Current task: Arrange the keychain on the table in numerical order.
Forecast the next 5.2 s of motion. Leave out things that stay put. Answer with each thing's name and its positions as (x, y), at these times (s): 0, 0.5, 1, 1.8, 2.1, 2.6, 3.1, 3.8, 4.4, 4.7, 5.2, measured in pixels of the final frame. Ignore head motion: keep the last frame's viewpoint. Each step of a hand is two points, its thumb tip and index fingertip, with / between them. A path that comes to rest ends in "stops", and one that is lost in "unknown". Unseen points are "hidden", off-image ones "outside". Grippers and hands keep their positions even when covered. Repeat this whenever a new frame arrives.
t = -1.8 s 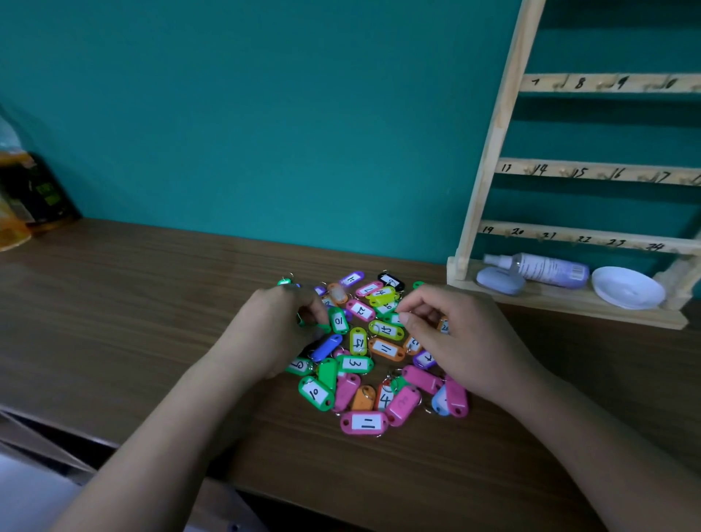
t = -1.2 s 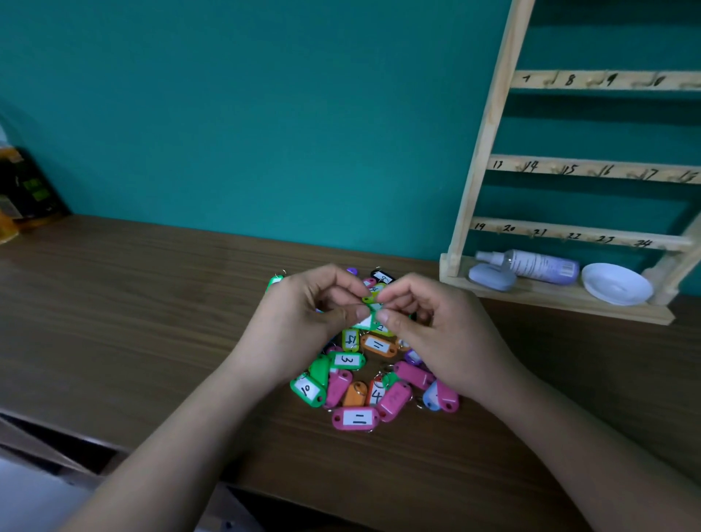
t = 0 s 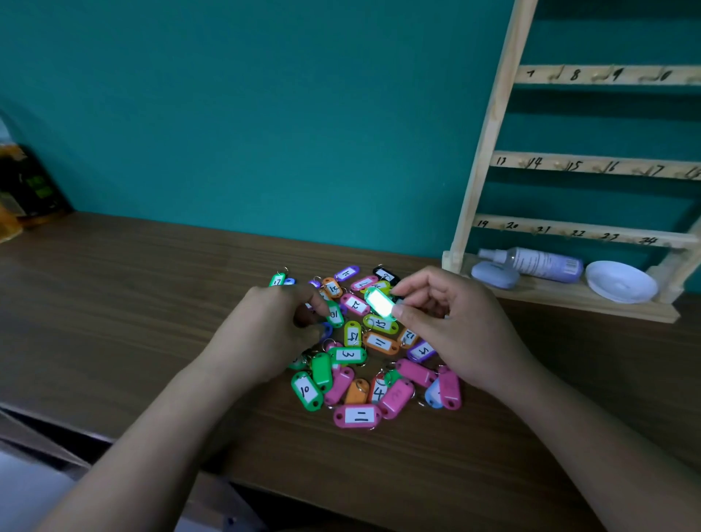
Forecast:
green key tag numbered 2: (380, 303) (387, 298) (446, 279) (499, 318) hidden hidden hidden (507, 318) stops
green key tag numbered 3: (348, 355) (348, 355) (348, 355) (353, 349) (362, 326) (436, 326) (493, 311) (528, 320) stops
pink key tag numbered 16: (416, 372) (416, 372) (416, 372) (416, 372) (416, 372) (416, 372) (416, 372) (416, 372) (414, 369) (407, 361) (410, 377)
left hand: (322, 327)/(322, 315) (318, 317)/(321, 313) (332, 317)/(338, 311) (349, 356)/(353, 337) (357, 328)/(355, 320) (425, 323)/(425, 330) (415, 337)/(416, 345) (372, 345)/(373, 342) (413, 374)/(412, 359) (403, 366)/(403, 355) (402, 381)/(414, 374)
right hand: (396, 310)/(394, 296) (402, 306)/(400, 296) (458, 288)/(459, 279) (506, 317)/(514, 312) (495, 308)/(497, 312) (439, 341)/(435, 317) (488, 307)/(495, 298) (518, 309)/(527, 300) (445, 393)/(438, 362) (444, 398)/(441, 365) (445, 405)/(440, 361)

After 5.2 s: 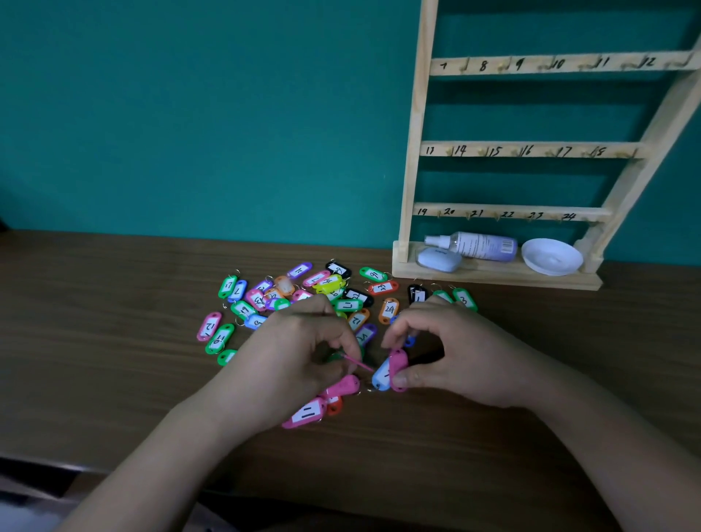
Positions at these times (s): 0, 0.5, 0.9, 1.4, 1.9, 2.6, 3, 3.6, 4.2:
pink key tag numbered 16: (357, 364) (367, 391) (368, 395) stops
pink key tag numbered 36: (398, 369) (403, 343) (386, 342) (384, 354) stops
green key tag numbered 18: hidden hidden hidden (354, 356) (347, 349) (339, 351) (340, 349) (343, 347) (332, 353)
left hand: (349, 369)/(358, 360) (354, 379)/(374, 383) (345, 369)/(370, 362) (349, 356)/(346, 344) (332, 351)/(336, 343) (304, 358)/(304, 341) (302, 378)/(296, 347) (294, 371)/(294, 355) (318, 424)/(314, 369)
right hand: (390, 387)/(384, 346) (403, 342)/(401, 322) (399, 349)/(388, 338) (394, 347)/(384, 339) (377, 366)/(376, 355) (353, 358)/(360, 339) (345, 357)/(353, 342) (356, 357)/(361, 348) (329, 394)/(341, 375)

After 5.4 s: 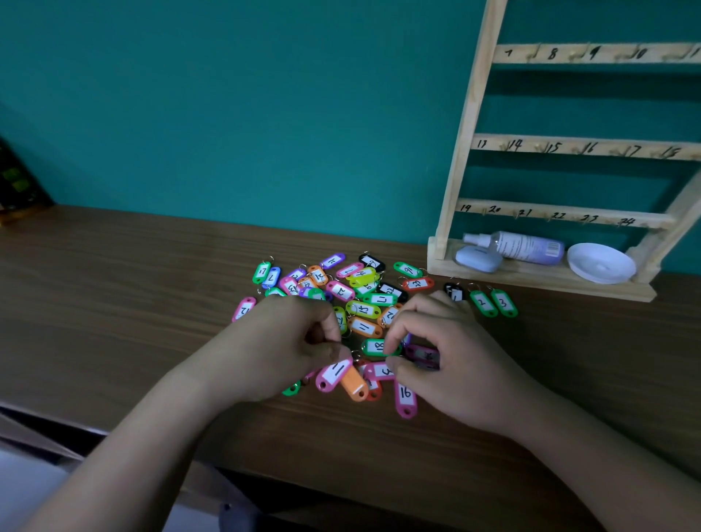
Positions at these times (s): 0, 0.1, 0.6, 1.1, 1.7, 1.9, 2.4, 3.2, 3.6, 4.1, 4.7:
pink key tag numbered 3: (379, 371) (379, 371) (377, 371) (381, 374) (385, 377) (385, 377) (385, 377) (385, 377) (390, 373) (392, 360) (480, 315)
orange key tag numbered 4: (354, 383) (352, 377) (345, 373) (346, 374) (339, 369) (339, 382) (346, 386) stops
red key tag numbered 4: (370, 385) (370, 385) (370, 385) (369, 388) (361, 346) (368, 349) (373, 354) (382, 331) (392, 326) (399, 315) (541, 295)
left hand: (345, 351)/(330, 349) (344, 347)/(330, 347) (328, 353)/(341, 335) (342, 345)/(341, 343) (330, 342)/(341, 338) (327, 350)/(343, 344) (371, 340)/(369, 321) (354, 361)/(354, 346) (397, 380)/(377, 357) (387, 360)/(376, 355) (470, 309)/(489, 303)
right hand: (388, 363)/(391, 360) (388, 362)/(392, 358) (374, 366)/(379, 349) (354, 361)/(368, 355) (377, 324)/(378, 327) (378, 323)/(378, 325) (377, 326)/(378, 326) (388, 313)/(387, 312) (396, 306)/(394, 305) (402, 294)/(400, 294) (537, 281)/(534, 277)

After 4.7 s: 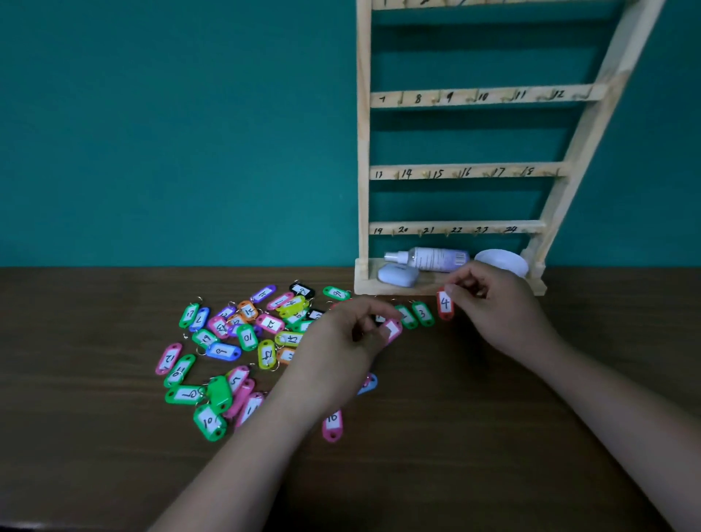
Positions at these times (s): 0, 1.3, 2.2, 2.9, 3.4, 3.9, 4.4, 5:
pink key tag numbered 3: (390, 330) (408, 328) (427, 314) hidden hidden hidden hidden (426, 315)
orange key tag numbered 4: (275, 419) (275, 419) (275, 419) (273, 421) (300, 393) (367, 344) (429, 305) (449, 312)
red key tag numbered 4: (445, 304) hidden hidden hidden hidden hidden (450, 317) hidden
left hand: (384, 325)/(399, 318) (399, 309)/(405, 304) (303, 371)/(306, 356) (280, 395)/(287, 385) (307, 373)/(302, 366) (357, 327)/(351, 332) (349, 330)/(354, 329) (327, 338)/(332, 342)
right hand: (448, 290)/(444, 287) (409, 322)/(410, 309) (431, 308)/(432, 301) (411, 324)/(410, 324) (389, 339)/(389, 338) (377, 340)/(374, 321) (435, 297)/(432, 288) (452, 301)/(453, 297)

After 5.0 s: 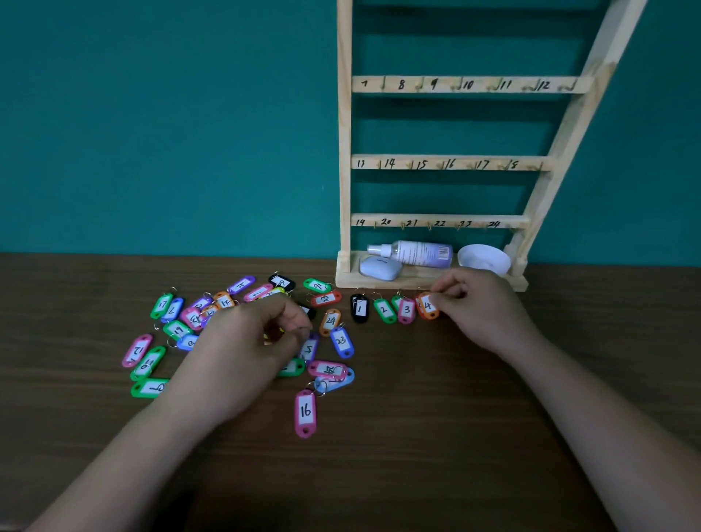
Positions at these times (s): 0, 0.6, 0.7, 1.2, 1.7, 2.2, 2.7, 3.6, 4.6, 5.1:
green key tag numbered 2: (191, 391) (191, 391) (191, 391) (191, 391) (192, 393) (268, 398) (278, 409) stops
yellow key tag numbered 6: hidden hidden hidden hidden hidden hidden (193, 380) (197, 379) (274, 350) (281, 345)
left hand: (301, 331)/(305, 335) (250, 320)/(250, 325) (234, 320)/(239, 325) (189, 366)/(198, 342) (183, 397)/(182, 373) (254, 391)/(255, 384) (206, 357)/(204, 351) (185, 365)/(196, 364) (255, 338)/(264, 333) (219, 343)/(213, 338)
right hand: (432, 296)/(432, 292) (381, 317)/(374, 309) (361, 327)/(353, 320) (289, 343)/(283, 340) (299, 344)/(291, 342) (295, 345)/(287, 343) (294, 349)/(287, 348) (295, 348)/(287, 348) (276, 348)/(275, 328) (285, 342)/(280, 327)

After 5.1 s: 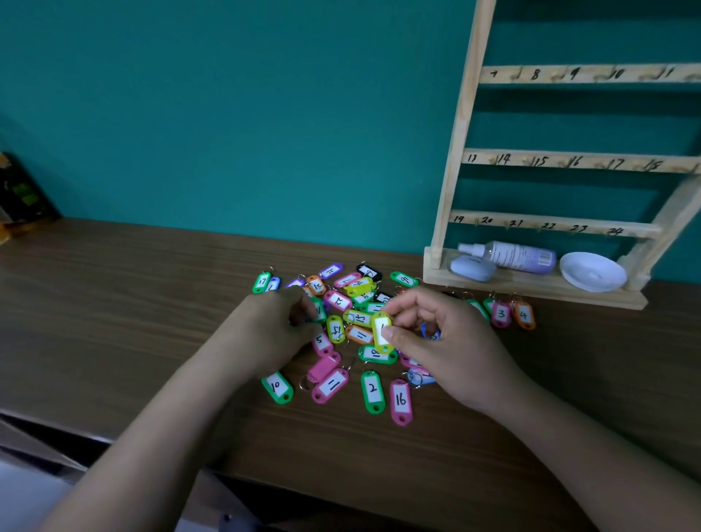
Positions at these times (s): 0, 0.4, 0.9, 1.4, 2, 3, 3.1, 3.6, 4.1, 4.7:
green key tag numbered 2: (373, 392) (373, 392) (373, 392) (373, 392) (373, 392) (373, 392) (373, 392) (373, 392) (373, 392) (384, 377)
yellow key tag numbered 6: (382, 332) (383, 331) (417, 313) (556, 306) (579, 322) hidden hidden (593, 324) stops
pink key tag numbered 5: (321, 343) (315, 344) (373, 324) (493, 342) (526, 339) (536, 329) (550, 316) (549, 321) hidden hidden
left hand: (316, 324)/(312, 318) (311, 320)/(313, 325) (362, 298)/(358, 304) (472, 320)/(456, 319) (486, 314)/(493, 318) (504, 324)/(501, 318) (497, 322)/(493, 319) (423, 331)/(424, 330) (386, 371)/(395, 355) (389, 354)/(392, 346)
right hand: (385, 330)/(383, 315) (386, 328)/(384, 314) (418, 311)/(419, 300) (556, 306)/(561, 296) (572, 311)/(581, 308) (535, 322)/(539, 309) (553, 309)/(558, 300) (558, 306)/(565, 303) (515, 338)/(515, 335) (493, 347)/(498, 345)

